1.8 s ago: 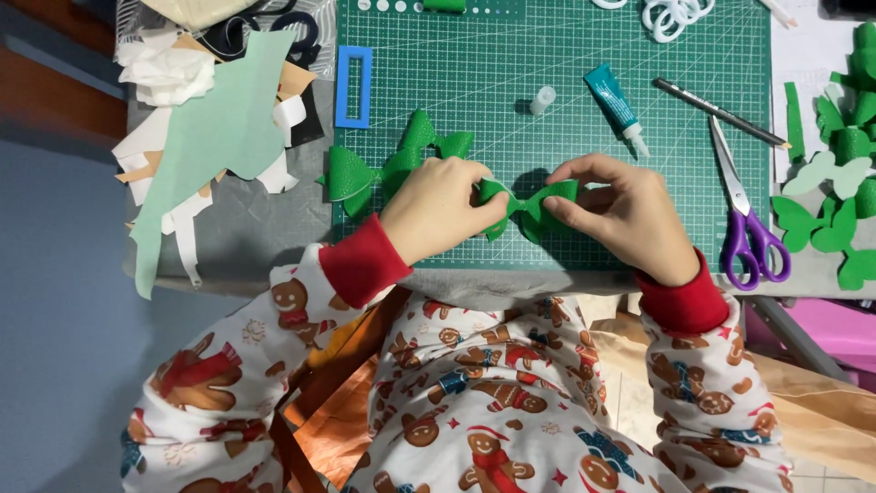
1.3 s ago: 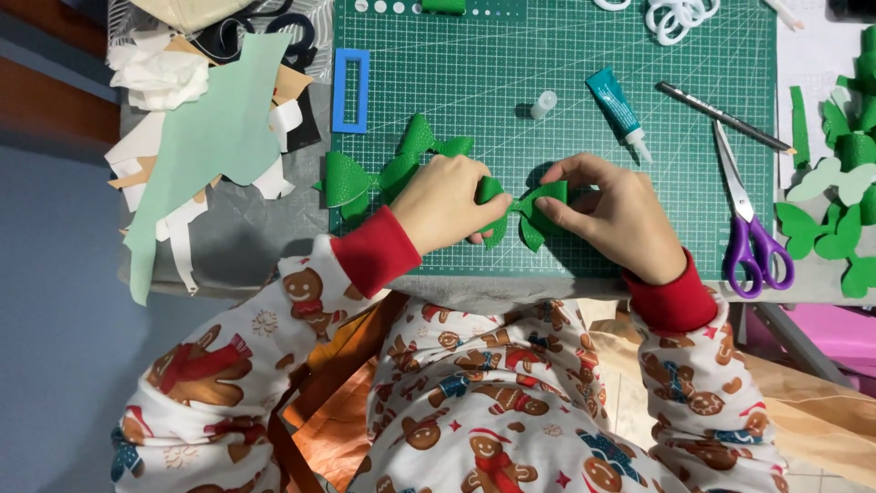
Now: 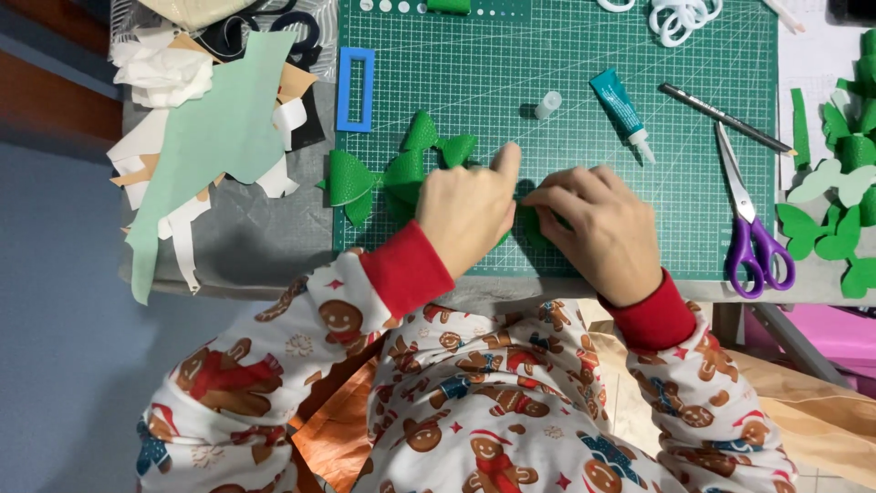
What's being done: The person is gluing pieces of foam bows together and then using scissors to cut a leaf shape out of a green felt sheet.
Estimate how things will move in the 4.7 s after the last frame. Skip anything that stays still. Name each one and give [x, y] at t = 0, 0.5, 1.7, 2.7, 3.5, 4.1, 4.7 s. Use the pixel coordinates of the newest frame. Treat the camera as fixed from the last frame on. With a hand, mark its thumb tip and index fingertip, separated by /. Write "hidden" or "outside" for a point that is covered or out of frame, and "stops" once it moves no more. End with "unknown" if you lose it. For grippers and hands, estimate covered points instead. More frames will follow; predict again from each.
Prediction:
left hand: [498, 188]/[495, 162] [498, 230]/[512, 200] [499, 255]/[505, 218] [500, 257]/[507, 219] [501, 258]/[510, 217] [500, 257]/[511, 213] [478, 250]/[501, 199]
right hand: [543, 206]/[536, 196] [549, 216]/[533, 211] [560, 214]/[524, 215] [562, 214]/[526, 216] [558, 215]/[529, 217] [552, 216]/[529, 215] [562, 220]/[536, 217]

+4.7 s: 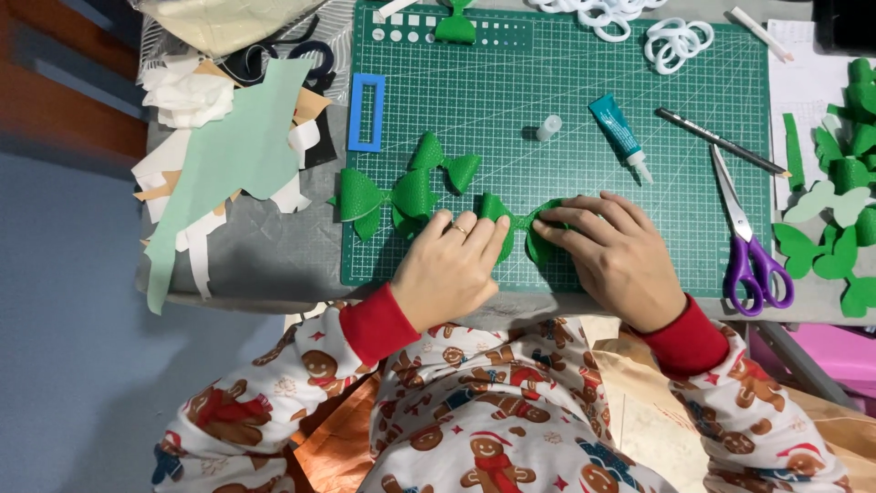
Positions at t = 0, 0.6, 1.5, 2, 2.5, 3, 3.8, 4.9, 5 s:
large green bow with tails: [521, 223] [527, 220] [528, 225] [545, 235] [433, 276] [386, 244] [383, 238] [386, 232] [397, 241]
small green bow loop: [445, 162] [445, 162] [445, 162] [436, 162] [450, 141] [442, 139] [361, 166] stops
small green bow loop: [457, 18] [457, 18] [457, 18] [457, 18] [457, 18] [457, 18] [452, 3] [383, 213] [390, 216]
left hand: [486, 260]/[507, 212] [510, 265]/[520, 221] [515, 268]/[519, 228] [531, 228]/[529, 217] [422, 282]/[427, 268] [369, 253]/[373, 237] [367, 253]/[355, 227] [373, 265]/[366, 240] [394, 260]/[384, 230]
right hand: [565, 232]/[540, 229] [560, 237]/[530, 225] [555, 235]/[534, 231] [467, 181]/[466, 153] [484, 179]/[471, 132] [478, 169]/[463, 119] [436, 74]/[431, 41] [406, 211]/[404, 209] [422, 140]/[407, 130]

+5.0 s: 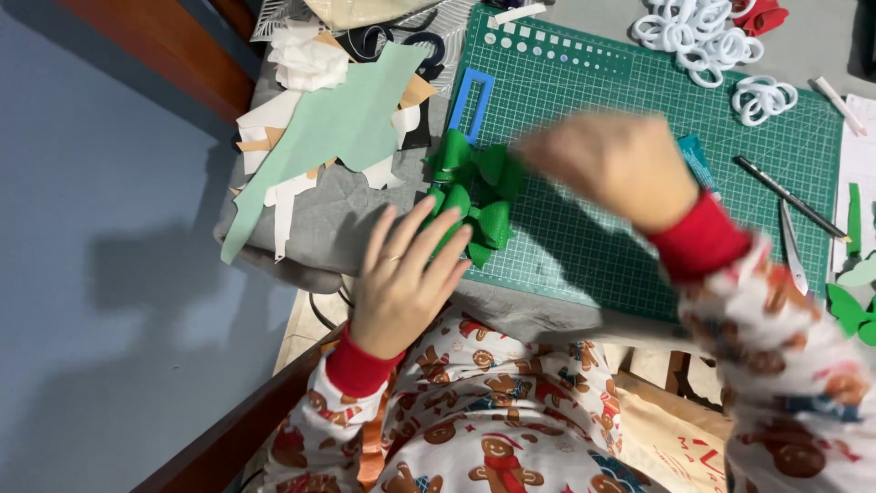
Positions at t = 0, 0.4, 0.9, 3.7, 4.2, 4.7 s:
large green bow with tails: [476, 238] [488, 231] [506, 210] [515, 88] [513, 129] [513, 129]
large green bow with tails: [474, 171] [486, 168] [506, 153] [496, 53] [497, 70] [497, 70]
small green bow loop: [475, 157] [485, 156] [502, 141] [499, 37] [499, 56] [499, 56]
small green bow loop: [474, 214] [491, 217] [512, 198] hidden hidden [506, 107]
blue rectangular frame template: [471, 105] [472, 120] [650, 15] [584, 54] stops
left hand: [466, 256]/[467, 226] [463, 233]/[474, 218] [487, 192]/[489, 192] [526, 120]/[513, 124] [544, 161]/[541, 157] [461, 357]/[544, 294]
right hand: [526, 149]/[516, 137] [496, 86]/[481, 81] [666, 42]/[657, 3] outside unknown

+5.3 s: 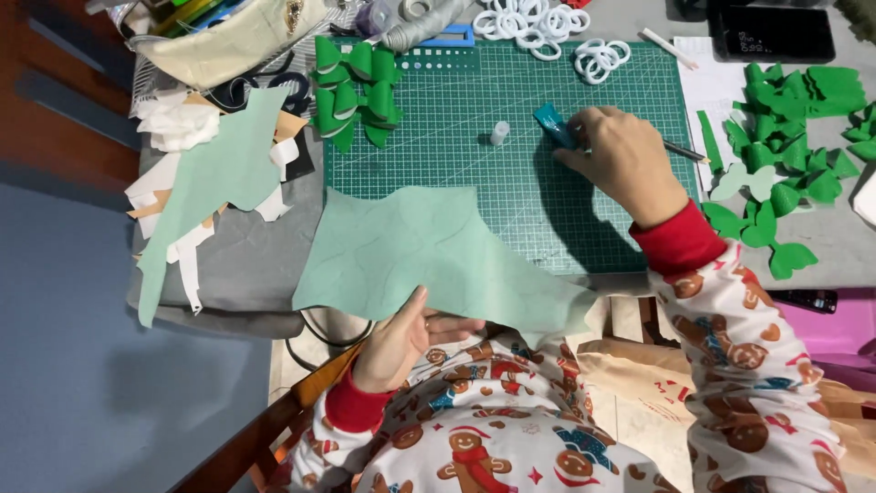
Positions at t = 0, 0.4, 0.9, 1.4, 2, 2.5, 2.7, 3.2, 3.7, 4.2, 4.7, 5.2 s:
teal glue tube: [558, 130] [548, 76] [523, 111] [584, 42] [567, 57] [567, 57] [567, 57] hidden hidden hidden hidden hidden
clear glue cap: [500, 133] [500, 133] [501, 140] [561, 71] [551, 77] [551, 77] [551, 77] [551, 77] [551, 77] [551, 77] hidden hidden
green felt sheet with traced outlines: [438, 260] [443, 256] [445, 262] [443, 260] [445, 258] [472, 212] [465, 228] [463, 236] [465, 255] [494, 247] [505, 249] [510, 252]
purple-handled scissors: [680, 213] [680, 213] [680, 213] [680, 215] [679, 217] [677, 219] [700, 229] [616, 262] [598, 254] [669, 220] [654, 274] [553, 365]
left hand: [414, 293]/[437, 311] [423, 279]/[436, 312] [426, 288]/[441, 306] [429, 289]/[453, 303] [442, 289]/[484, 278] [448, 255]/[492, 215] [433, 264]/[494, 246] [456, 283]/[503, 273] [474, 285]/[515, 278] [489, 289]/[505, 269] [494, 289]/[514, 286] [503, 298]/[504, 286]
right hand: [565, 151]/[581, 121] [531, 117]/[536, 74] [506, 143]/[511, 126] [561, 77]/[570, 52] [701, 253]/[714, 228] [694, 265]/[712, 213] [699, 271]/[723, 222] [573, 281]/[588, 280] [547, 262]/[573, 265] [613, 243]/[629, 198] [607, 304]/[622, 261] [553, 415]/[558, 411]

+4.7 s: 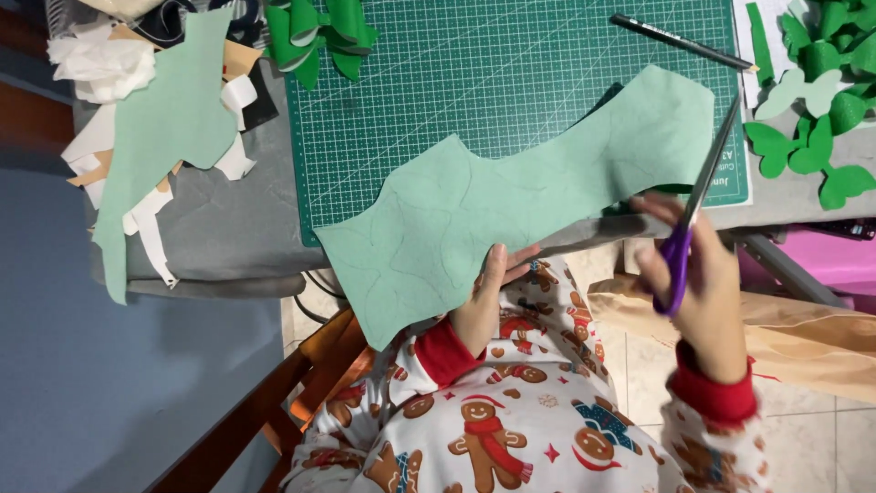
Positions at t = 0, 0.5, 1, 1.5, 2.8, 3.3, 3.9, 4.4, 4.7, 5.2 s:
green felt sheet with traced outlines: [513, 203] [518, 205] [521, 209] [524, 210] [526, 213] [529, 213] [531, 214] [529, 218] stops
purple-handled scissors: [687, 222] [566, 320] [556, 297] [561, 290] [563, 293] [547, 287] stops
left hand: [501, 251]/[524, 243] [512, 260]/[512, 244] [517, 269]/[505, 242] [517, 266]/[514, 245] [510, 261]/[515, 259] [515, 259]/[520, 258] [511, 255]/[513, 255] [511, 250]/[502, 325] [509, 253]/[506, 320] [510, 254]/[513, 310]
right hand: [630, 261]/[650, 209] [567, 378]/[572, 367] [555, 358]/[577, 340] [568, 349]/[588, 330] [569, 348]/[594, 332] [565, 346]/[560, 345] [543, 347]/[547, 343] [525, 344]/[501, 341] [522, 344]/[503, 338] [550, 348]/[519, 339]

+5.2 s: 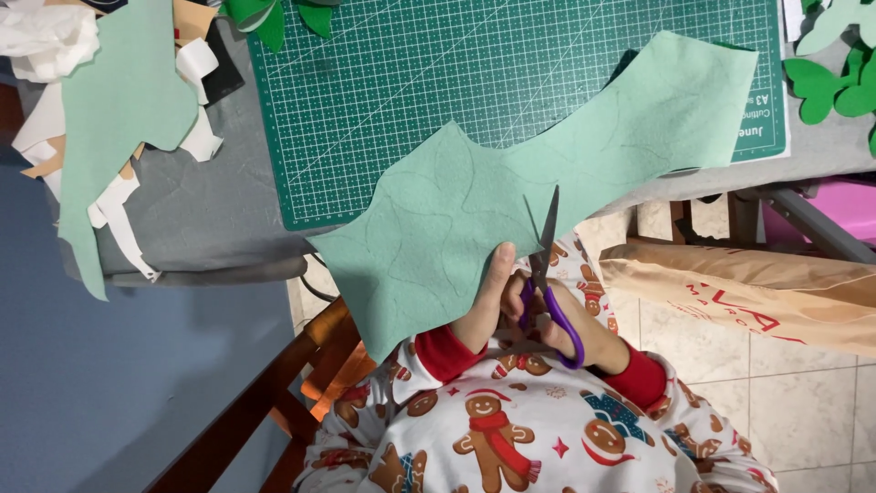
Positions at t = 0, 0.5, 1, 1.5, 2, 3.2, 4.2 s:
green felt sheet with traced outlines: [520, 194] [525, 192] [519, 197] [516, 195] [512, 198] [518, 202] [490, 208]
purple-handled scissors: [541, 266] [547, 265] [537, 264] [534, 264] [532, 262] [538, 253] [565, 239]
left hand: [504, 231]/[510, 290] [515, 252]/[499, 231] [507, 242]/[504, 312] [504, 244]/[498, 316] [503, 241]/[504, 312] [502, 243]/[500, 266] [473, 254]/[460, 227]
right hand: [548, 331]/[519, 317] [550, 340]/[543, 323] [523, 324]/[510, 318] [515, 328]/[510, 321] [518, 317]/[511, 319] [520, 306]/[521, 312] [592, 289]/[607, 290]

